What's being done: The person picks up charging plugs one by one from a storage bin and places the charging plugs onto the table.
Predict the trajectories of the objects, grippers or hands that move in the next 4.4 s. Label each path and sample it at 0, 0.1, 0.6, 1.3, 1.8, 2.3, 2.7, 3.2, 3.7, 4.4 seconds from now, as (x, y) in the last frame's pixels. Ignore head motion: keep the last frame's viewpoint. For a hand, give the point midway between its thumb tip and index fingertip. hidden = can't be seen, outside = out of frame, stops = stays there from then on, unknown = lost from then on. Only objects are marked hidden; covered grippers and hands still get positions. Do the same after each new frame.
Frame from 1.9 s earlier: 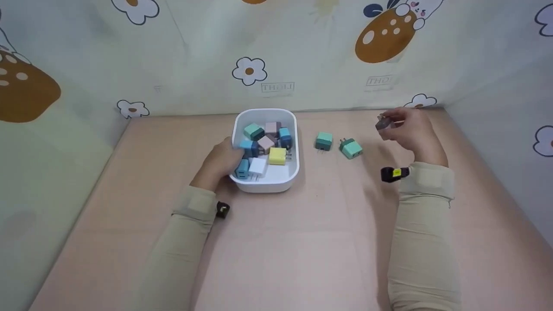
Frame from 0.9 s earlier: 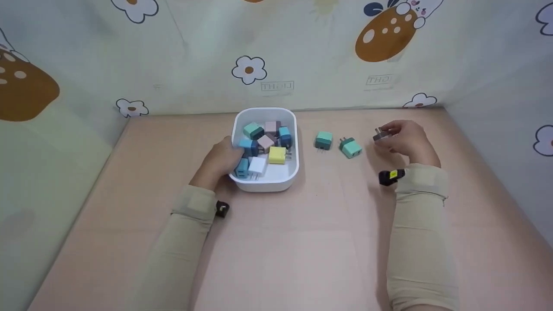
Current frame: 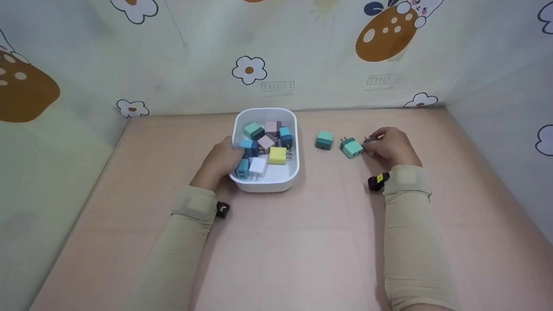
right hand: (363, 147) (363, 146) (365, 143) (366, 113) (336, 115) (286, 134) (270, 152) (269, 162) (272, 163) (265, 159)

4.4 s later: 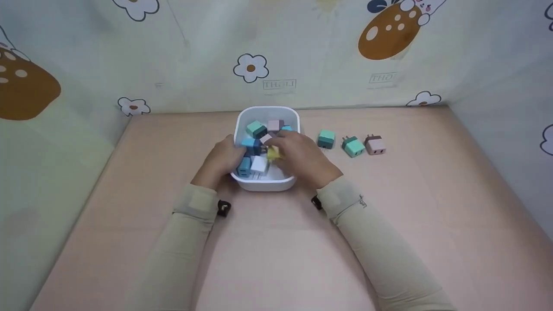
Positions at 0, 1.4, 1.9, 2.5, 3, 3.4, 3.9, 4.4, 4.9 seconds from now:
yellow charging plug: (274, 153) (332, 120) (334, 122) (335, 124) (342, 127) (355, 126) (379, 128) (392, 133) (392, 138)
right hand: (267, 157) (324, 122) (327, 123) (328, 126) (334, 129) (348, 128) (372, 128) (388, 130) (387, 139)

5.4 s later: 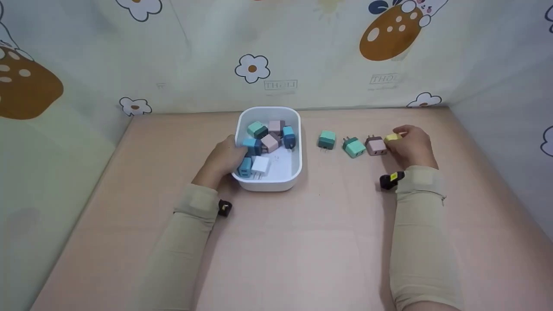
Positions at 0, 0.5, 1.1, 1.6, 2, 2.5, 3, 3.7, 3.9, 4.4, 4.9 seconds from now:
right hand: (388, 139) (395, 122) (341, 108) (282, 139) (258, 166) (260, 171) (259, 171) (258, 173) (260, 175) (264, 172) (265, 173)

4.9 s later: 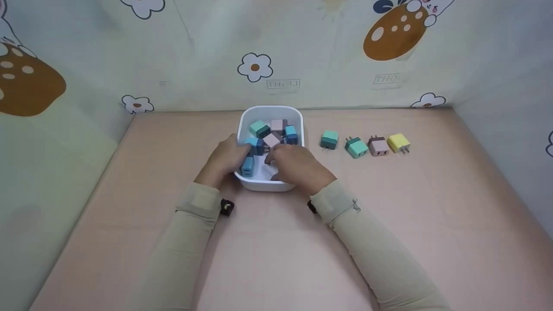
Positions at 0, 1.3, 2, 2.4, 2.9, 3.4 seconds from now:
white charging plug: (273, 165) (305, 120) (353, 104) (362, 105) (370, 107) (380, 111)
right hand: (267, 173) (296, 123) (346, 108) (354, 108) (362, 109) (374, 113)

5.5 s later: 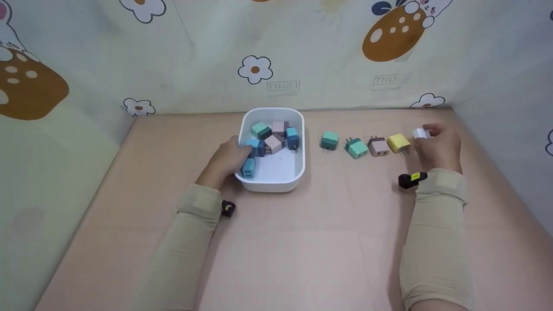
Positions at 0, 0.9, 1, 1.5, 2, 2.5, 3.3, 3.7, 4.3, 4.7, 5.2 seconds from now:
right hand: (415, 135) (417, 139) (418, 138) (419, 118) (385, 99) (325, 113) (260, 174) (261, 171) (260, 167) (258, 162) (253, 160)

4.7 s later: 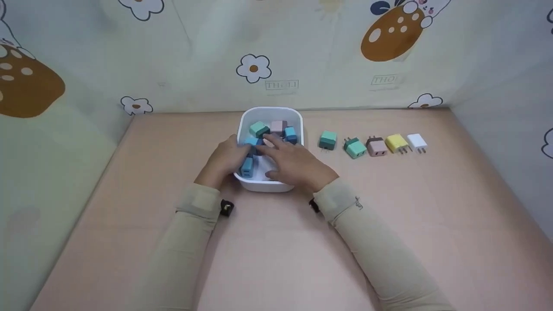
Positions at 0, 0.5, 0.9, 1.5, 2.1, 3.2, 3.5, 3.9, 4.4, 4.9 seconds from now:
blue charging plug: (254, 145) (254, 148) (257, 154) (262, 158) (265, 155) (330, 153) (327, 156) (327, 159) stops
right hand: (256, 162) (251, 159) (255, 156) (258, 157) (257, 156) (319, 154) (318, 157) (319, 161) (321, 161) (320, 165)

